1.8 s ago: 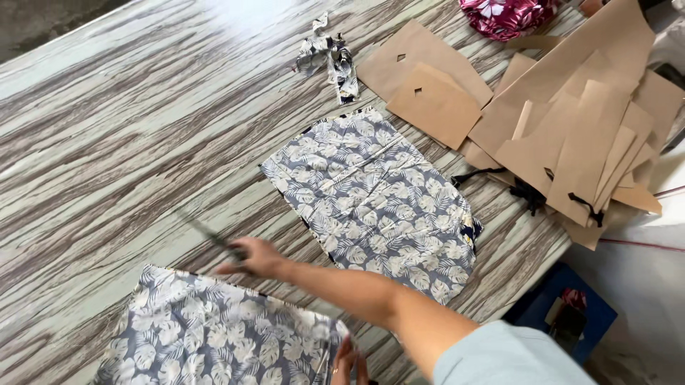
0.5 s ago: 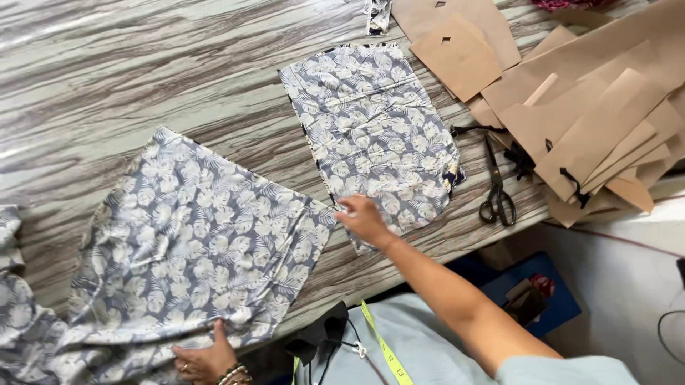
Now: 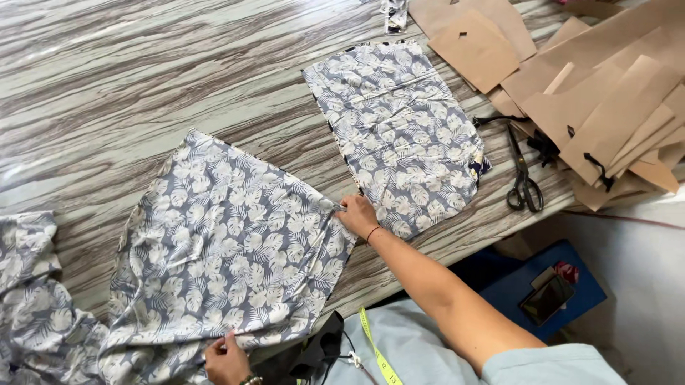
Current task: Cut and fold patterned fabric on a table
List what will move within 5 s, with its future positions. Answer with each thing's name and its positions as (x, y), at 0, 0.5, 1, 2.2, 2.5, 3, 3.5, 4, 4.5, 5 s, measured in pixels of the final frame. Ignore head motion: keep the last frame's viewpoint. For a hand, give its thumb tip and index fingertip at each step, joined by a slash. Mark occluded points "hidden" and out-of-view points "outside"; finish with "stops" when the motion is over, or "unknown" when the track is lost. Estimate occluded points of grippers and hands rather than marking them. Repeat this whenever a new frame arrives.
rectangular leaf-print fabric piece: (225, 255) (237, 252) (242, 252) (247, 257) (250, 261) (212, 222) (175, 228) (237, 256) (244, 255) (245, 250)
left hand: (229, 333)/(228, 343) (232, 332)/(202, 349) (235, 363)/(225, 368) (225, 349)/(223, 354) (229, 370)/(226, 370) (81, 286)/(62, 297) (70, 349)/(65, 345) outside outside outside
right hand: (335, 213)/(344, 215) (349, 224)/(355, 217) (361, 212)/(377, 200) (380, 192)/(384, 188) (406, 195)/(406, 188) (344, 112)/(347, 107) (358, 163)/(356, 157) (392, 239)/(395, 228) (396, 255)/(399, 252) (401, 255)/(404, 253)

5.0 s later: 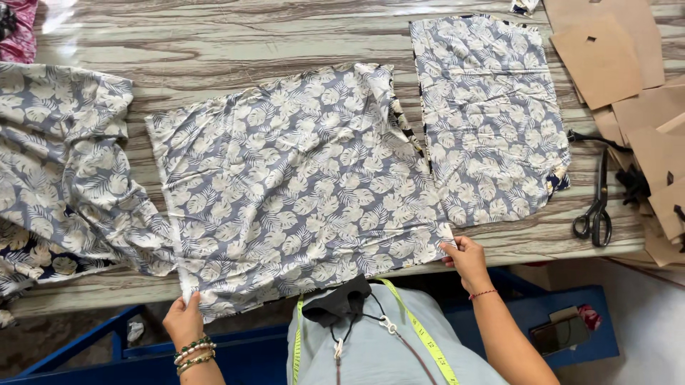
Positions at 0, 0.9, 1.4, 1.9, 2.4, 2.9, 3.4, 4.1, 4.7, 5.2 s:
rectangular leaf-print fabric piece: (294, 187) (301, 187) (299, 188) (299, 185) (297, 187) (296, 188) (301, 185) (300, 178) (296, 160) (293, 154)
left hand: (196, 293)/(182, 300) (205, 291)/(186, 299) (201, 292)/(199, 296) (200, 292)/(189, 300) (201, 293)/(195, 297) (199, 294)/(198, 299) (189, 280)/(177, 282) (357, 93)/(357, 79) (361, 50)/(366, 53) (380, 58)/(381, 39)
right hand: (441, 244)/(444, 243) (442, 246)/(446, 246) (441, 246)/(446, 245) (440, 245)/(444, 244) (440, 245)/(445, 245) (440, 245)/(446, 247) (437, 248)/(443, 252) (439, 248)/(448, 252) (420, 240)/(425, 243) (404, 234)/(416, 240)

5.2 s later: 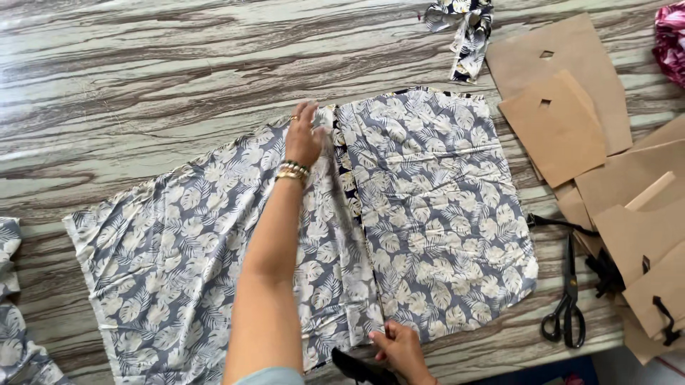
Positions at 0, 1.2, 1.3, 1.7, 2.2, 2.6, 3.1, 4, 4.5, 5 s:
rectangular leaf-print fabric piece: (225, 267) (218, 291) (214, 294) (169, 318) outside (192, 282) (249, 248) (251, 247) (257, 239) (255, 265)
left hand: (320, 131)/(318, 111) outside outside outside outside (322, 363)/(322, 358) (353, 345)/(357, 336) (342, 383)/(342, 361) (207, 355)/(173, 355) outside
right hand: (369, 333)/(382, 343) (364, 336)/(369, 344) (360, 327)/(366, 325) (286, 221)/(287, 215) (154, 81)/(153, 78) (292, 86)/(284, 87) (326, 73)/(323, 69) (410, 332)/(411, 327) (375, 326)/(380, 323) (393, 345)/(407, 326)

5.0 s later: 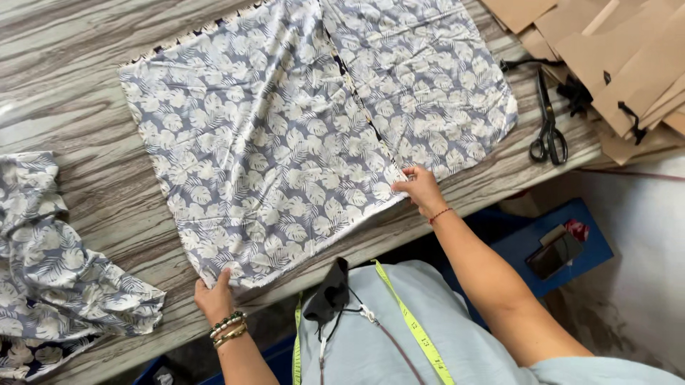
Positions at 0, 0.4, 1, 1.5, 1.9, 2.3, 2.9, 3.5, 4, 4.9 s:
rectangular leaf-print fabric piece: (262, 144) (264, 149) (263, 146) (257, 138) (255, 148) (258, 148) (249, 165) (256, 135) (242, 135) (214, 154)
left hand: (227, 269)/(198, 283) (212, 281)/(197, 296) (213, 288)/(213, 300) (185, 269)/(188, 274) (188, 279)/(186, 282) (206, 287)/(204, 296) (134, 288)/(134, 281) (157, 132)/(121, 125) (284, 201)/(263, 175) (309, 188)/(295, 182)
right hand: (392, 187)/(400, 174) (392, 186)/(403, 189) (393, 189)/(399, 190) (384, 168)/(391, 175) (391, 170)/(395, 170) (395, 193)/(400, 180) (403, 170)/(399, 168) (331, 69)/(338, 58) (340, 148)/(352, 135) (217, 156)/(223, 128)

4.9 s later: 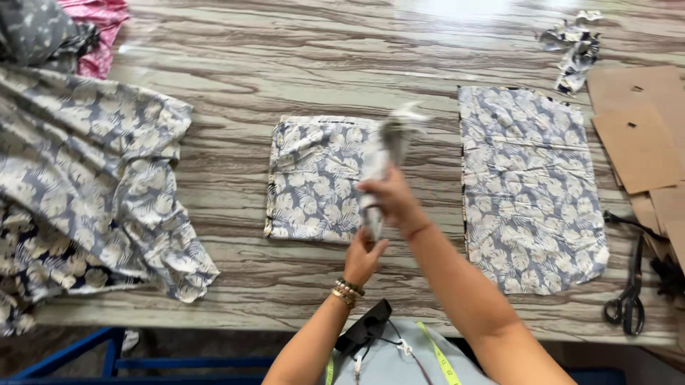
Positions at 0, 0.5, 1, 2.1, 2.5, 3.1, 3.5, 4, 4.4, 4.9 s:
rectangular leaf-print fabric piece: (332, 179) (321, 179) (353, 209) (351, 229) stops
leaf-print fabric piece with curved cut edges: (529, 189) (529, 189) (529, 189) (520, 192) (527, 187) (533, 213) (530, 189) (508, 172) (498, 174) (503, 170)
left hand: (388, 241)/(374, 228) (335, 245)/(325, 245) (354, 261)/(350, 259) (487, 261)/(461, 250) (475, 266)/(465, 263) (479, 280)/(462, 263) (481, 210)/(476, 204) (467, 143)/(460, 137) (451, 135)/(446, 130) (459, 129)/(454, 125)
right hand: (350, 190)/(362, 168) (358, 231)/(376, 199) (422, 267)/(431, 251) (570, 257)/(598, 259) (569, 262)/(573, 259) (587, 286)/(593, 271) (606, 230)/(600, 221) (576, 164)/(573, 161) (560, 158)/(557, 152) (562, 155)/(560, 148)

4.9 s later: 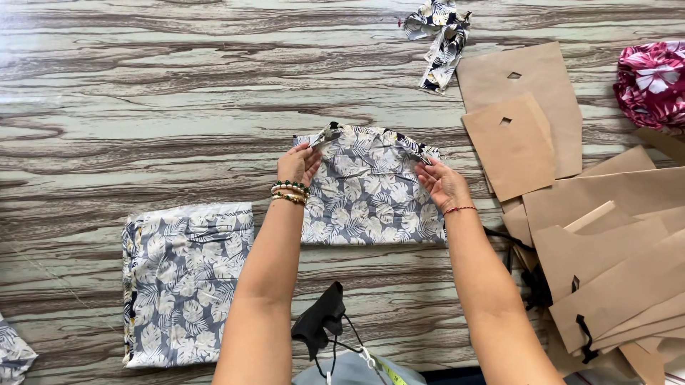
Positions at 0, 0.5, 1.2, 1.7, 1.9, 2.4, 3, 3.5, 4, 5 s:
leaf-print fabric piece with curved cut edges: (371, 187) (369, 188) (368, 195) (363, 207) (363, 208) (361, 216) (359, 238) stops
left hand: (311, 150)/(307, 144) (304, 192)/(296, 184) (305, 232)/(298, 232) (301, 251)/(294, 248) (300, 256)/(290, 248) (297, 273)/(290, 259) (298, 295)/(292, 284) stops
right hand: (426, 168)/(427, 158) (421, 170)/(427, 166) (426, 218)/(432, 218) (425, 245)/(431, 248) (425, 245)/(431, 248) (424, 244)/(429, 249) (424, 270)/(431, 271) stops

